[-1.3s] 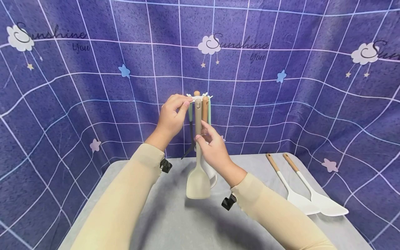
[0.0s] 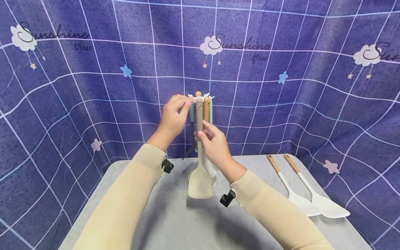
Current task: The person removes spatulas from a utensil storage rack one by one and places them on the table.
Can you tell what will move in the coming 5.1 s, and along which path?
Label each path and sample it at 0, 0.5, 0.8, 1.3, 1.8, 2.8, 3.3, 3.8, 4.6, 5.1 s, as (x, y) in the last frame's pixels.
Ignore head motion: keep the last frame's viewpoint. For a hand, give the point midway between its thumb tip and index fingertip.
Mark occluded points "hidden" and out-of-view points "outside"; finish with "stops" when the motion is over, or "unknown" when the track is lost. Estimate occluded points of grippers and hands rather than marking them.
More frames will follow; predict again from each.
beige spatula with taupe handle: (200, 151) (201, 151) (202, 152) (207, 150) (228, 141) (254, 142) (265, 155) (267, 168) (264, 180) (261, 183)
right hand: (196, 125) (196, 125) (196, 125) (201, 124) (221, 114) (251, 111) (257, 126) (258, 141) (255, 158) (254, 166)

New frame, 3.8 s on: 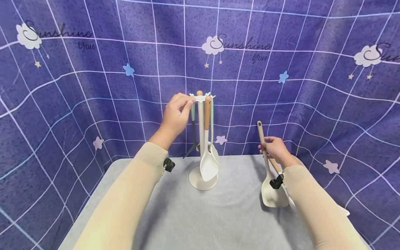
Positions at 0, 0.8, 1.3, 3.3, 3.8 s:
beige spatula with taupe handle: (267, 165) (264, 177) (262, 181) (261, 181) (264, 194)
right hand: (259, 141) (255, 158) (254, 165) (254, 163) (235, 139)

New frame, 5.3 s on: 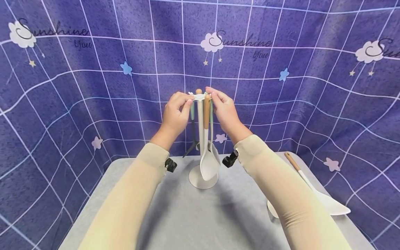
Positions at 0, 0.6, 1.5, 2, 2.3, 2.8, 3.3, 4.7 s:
right hand: (205, 90) (204, 94) (204, 94) (204, 94) (204, 92) (204, 92) (203, 95) (202, 99)

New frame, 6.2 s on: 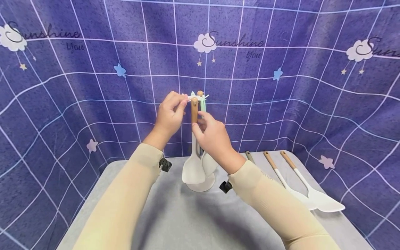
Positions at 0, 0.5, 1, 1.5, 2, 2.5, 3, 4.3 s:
white spatula with wooden handle: (194, 142) (191, 143) (194, 148) (195, 147) (195, 146) (196, 146) (197, 145) (237, 147)
right hand: (192, 118) (189, 121) (189, 120) (190, 120) (190, 118) (191, 119) (192, 119) (231, 117)

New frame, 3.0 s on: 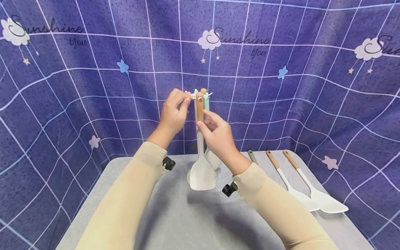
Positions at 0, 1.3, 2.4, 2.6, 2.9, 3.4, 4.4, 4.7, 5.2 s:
white spatula with wooden handle: (201, 143) (239, 146) (241, 176) (240, 179) (239, 180) stops
right hand: (195, 117) (235, 115) (232, 155) (230, 158) (229, 162) (229, 166) (228, 157) (219, 129) (208, 91)

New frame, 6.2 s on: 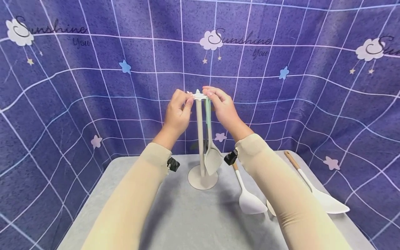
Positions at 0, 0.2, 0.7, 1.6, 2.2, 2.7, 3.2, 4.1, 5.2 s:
right hand: (201, 92) (202, 93) (203, 93) (204, 93) (204, 90) (203, 91) (204, 94) (203, 95) (192, 90)

